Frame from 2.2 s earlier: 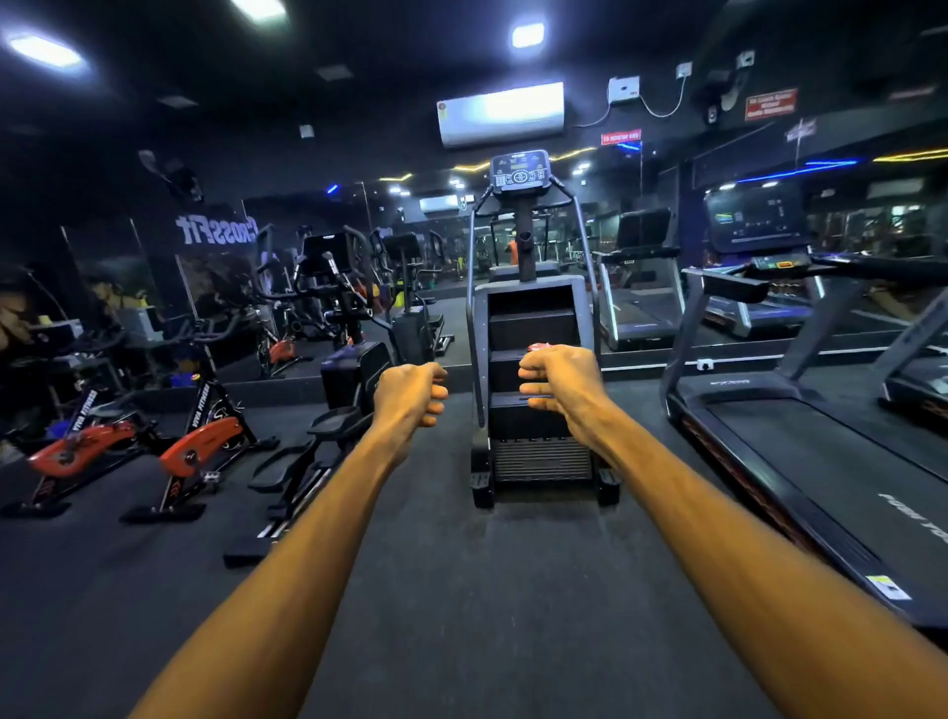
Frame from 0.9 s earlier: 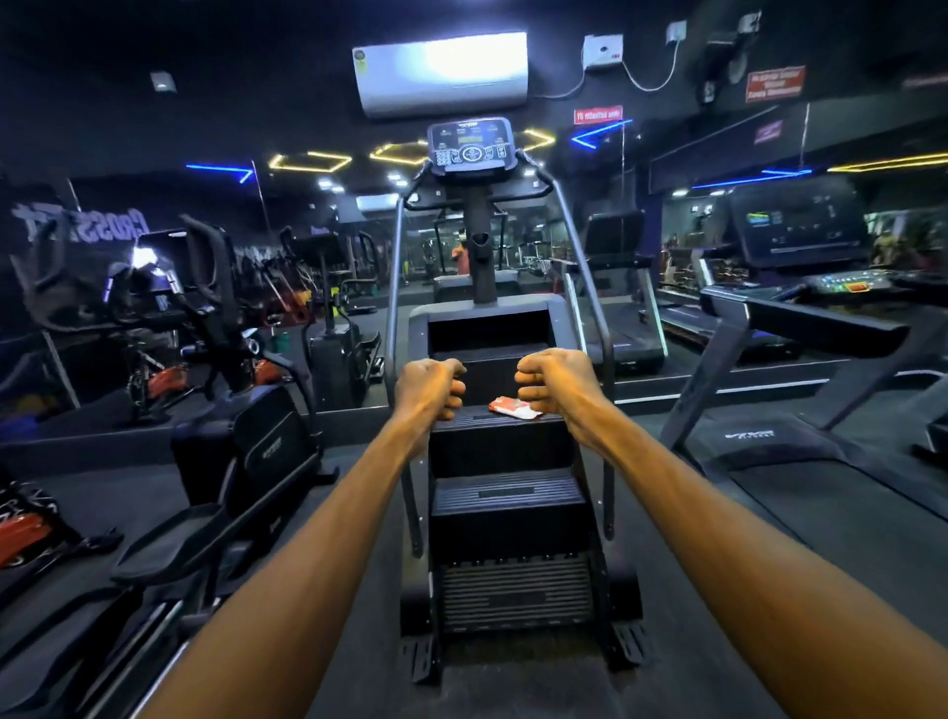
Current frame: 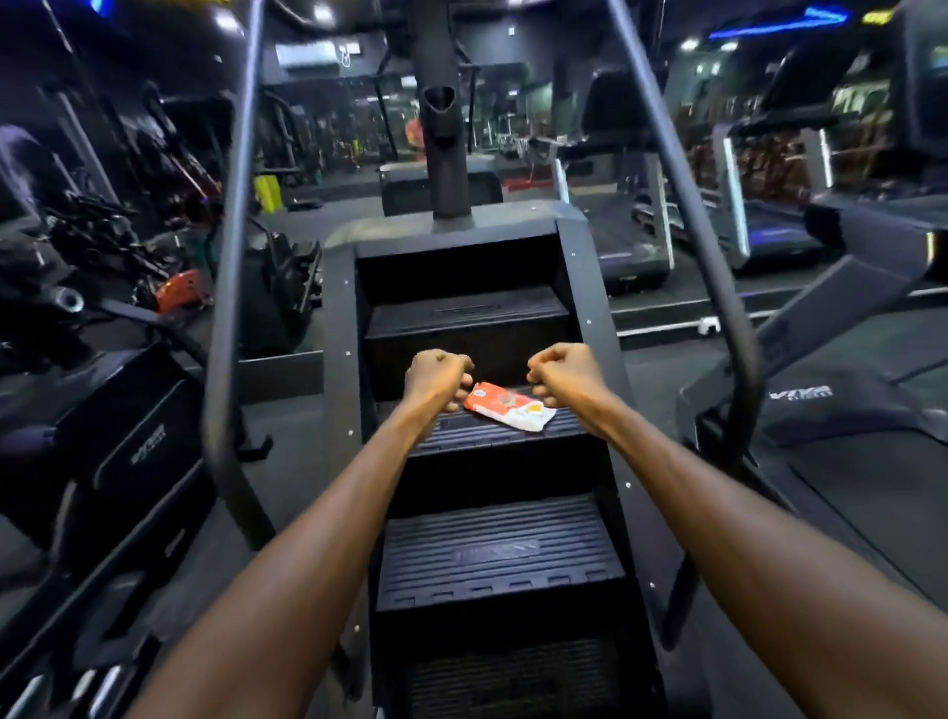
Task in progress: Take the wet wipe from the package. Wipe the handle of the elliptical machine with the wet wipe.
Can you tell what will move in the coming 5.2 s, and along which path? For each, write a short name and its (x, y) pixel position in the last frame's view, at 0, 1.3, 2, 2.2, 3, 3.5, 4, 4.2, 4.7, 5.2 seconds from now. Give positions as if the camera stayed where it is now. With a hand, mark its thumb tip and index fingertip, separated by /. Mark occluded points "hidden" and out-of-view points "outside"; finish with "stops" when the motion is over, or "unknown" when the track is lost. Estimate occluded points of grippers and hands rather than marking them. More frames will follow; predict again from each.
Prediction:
white wet wipe: hidden hidden (477, 334) (457, 322) (175, 467) outside hidden hidden hidden hidden
left hand: (466, 363)/(472, 368) (489, 391)/(494, 389) (472, 326)/(474, 330) (457, 316)/(454, 319) (159, 456)/(177, 475) outside unknown
right hand: (540, 369)/(528, 371) (514, 391)/(514, 394) (485, 337)/(487, 342) (467, 329)/(465, 332) (191, 463)/(193, 460) outside unknown

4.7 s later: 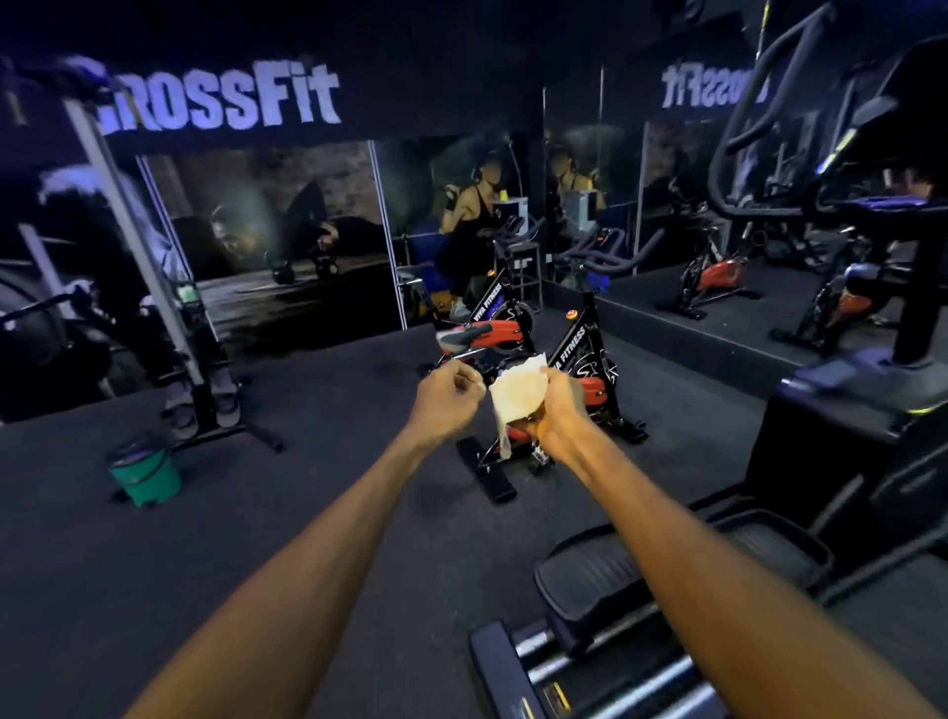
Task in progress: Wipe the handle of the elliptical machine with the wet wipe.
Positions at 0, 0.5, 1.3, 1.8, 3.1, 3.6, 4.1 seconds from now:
white wet wipe: (518, 394) (488, 291) (545, 235) (604, 215) (729, 140) (731, 145) (718, 178)
left hand: (481, 380)/(480, 377) (483, 298)/(489, 301) (538, 234)/(546, 233) (592, 217)/(599, 216) (721, 136)/(723, 142) stops
right hand: (530, 369)/(512, 369) (490, 298)/(485, 295) (548, 239)/(547, 237) (608, 211)/(609, 210) (725, 138)/(717, 153) (724, 149)/(719, 162) (713, 180)/(711, 193)

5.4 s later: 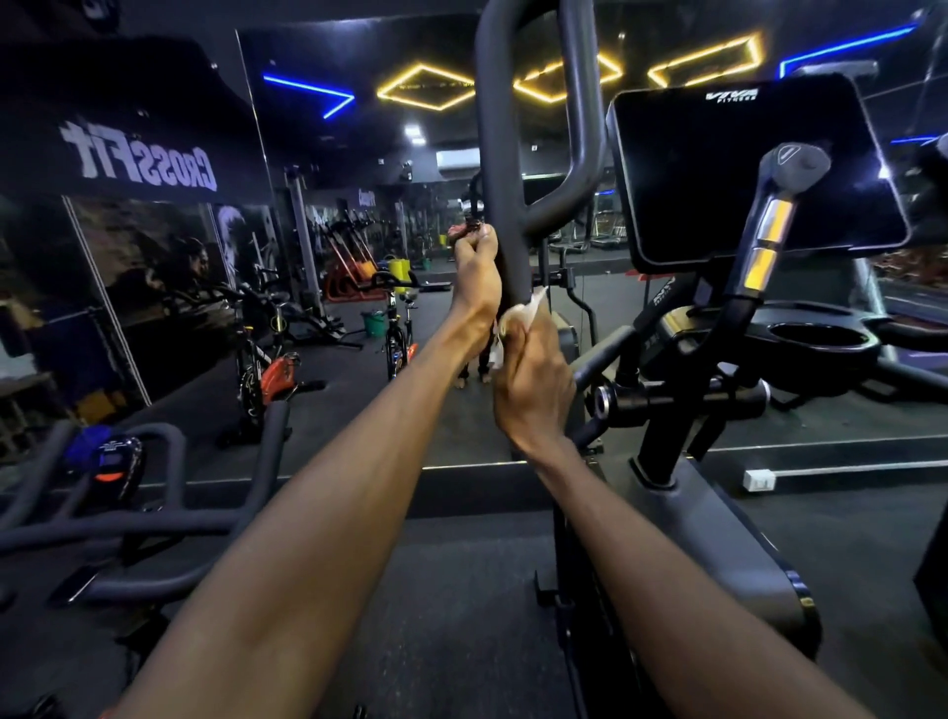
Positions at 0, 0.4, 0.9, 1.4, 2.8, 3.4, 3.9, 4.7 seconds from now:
white wet wipe: (521, 313) (513, 273) (510, 281) (537, 343) (557, 410) (548, 407) (619, 395) (565, 373)
left hand: (487, 234)/(496, 249) (505, 276)/(484, 280) (474, 249)/(477, 262) (486, 299)/(530, 323) (509, 365)/(537, 370) (518, 371)/(558, 389) (529, 372)/(537, 368) (507, 349)/(553, 345)
right hand: (520, 327)/(533, 307) (487, 299)/(534, 253) (519, 267)/(524, 271) (550, 246)/(543, 260) (582, 330)/(571, 336) (533, 385)/(546, 365) (614, 384)/(615, 377) (592, 356)/(567, 362)

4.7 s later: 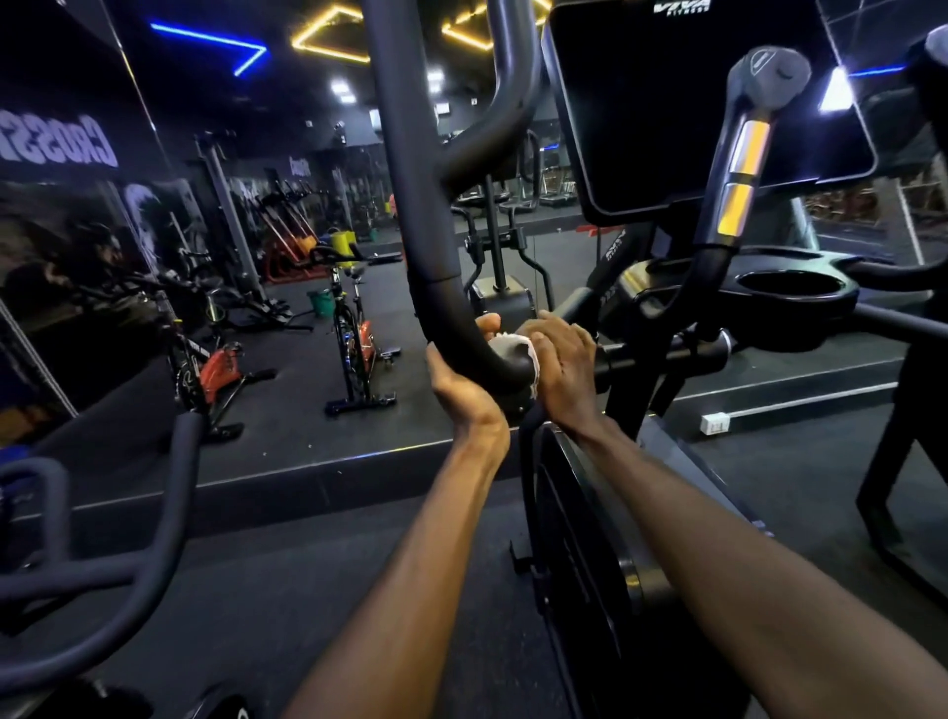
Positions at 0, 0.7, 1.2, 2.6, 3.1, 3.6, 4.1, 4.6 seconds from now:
white wet wipe: (517, 353) (518, 365) (548, 329) hidden hidden (534, 313) (520, 352) (480, 332)
left hand: (441, 333)/(498, 323) (457, 334)/(507, 322) (500, 327)/(523, 331) (555, 310)/(556, 307) (560, 309)/(568, 310) (511, 342)/(527, 345) (463, 324)/(472, 330) (424, 290)/(476, 311)
right hand: (546, 331)/(518, 339) (536, 335)/(519, 350) (561, 305)/(543, 316) unknown

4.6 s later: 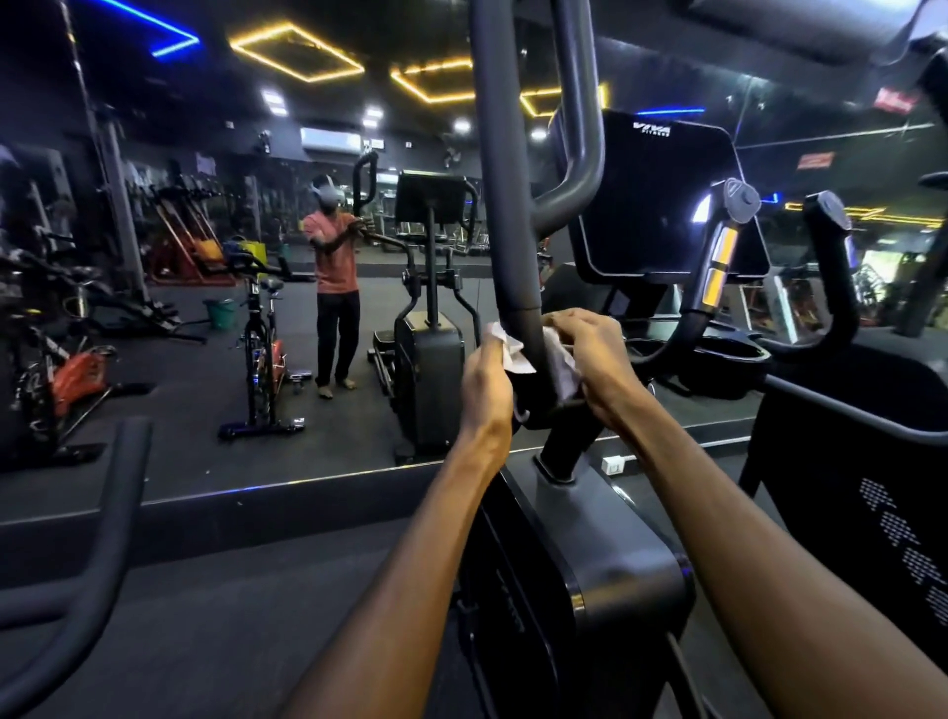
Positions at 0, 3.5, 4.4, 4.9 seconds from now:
white wet wipe: (533, 357) (579, 332) hidden hidden
left hand: (496, 316)/(535, 339) (555, 332)/(572, 338) unknown
right hand: (553, 320)/(538, 329) (535, 358)/(545, 346) unknown

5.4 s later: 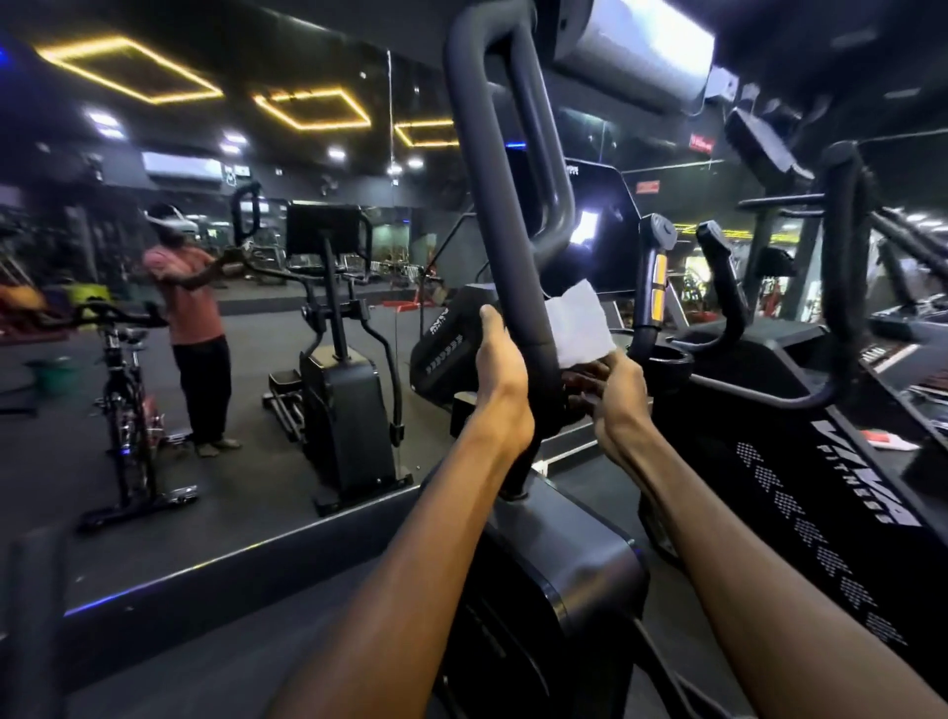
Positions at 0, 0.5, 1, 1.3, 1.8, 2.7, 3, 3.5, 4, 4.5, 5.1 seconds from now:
white wet wipe: (578, 325) (516, 347) (508, 324) (509, 376) (526, 267) (507, 150) (509, 133) (492, 47) (484, 5) outside (531, 36)
left hand: (493, 312)/(545, 324) (454, 273)/(516, 318) (442, 242)/(482, 270) (458, 249)/(491, 278) (461, 250)/(491, 278) (454, 176)/(487, 200) (460, 159)/(491, 181) (434, 111)/(472, 134) (439, 82)/(472, 100) (465, 41)/(472, 64) (466, 2)/(445, 16)
right hand: (597, 355)/(573, 359) (536, 291)/(508, 329) (516, 265)/(522, 299) (564, 292)/(535, 330) (508, 326)/(526, 261) (472, 229)/(497, 136) (469, 211)/(493, 118) (454, 136)/(457, 70) (460, 71)/(451, 15) (485, 26)/outside (509, 67)/(516, 34)

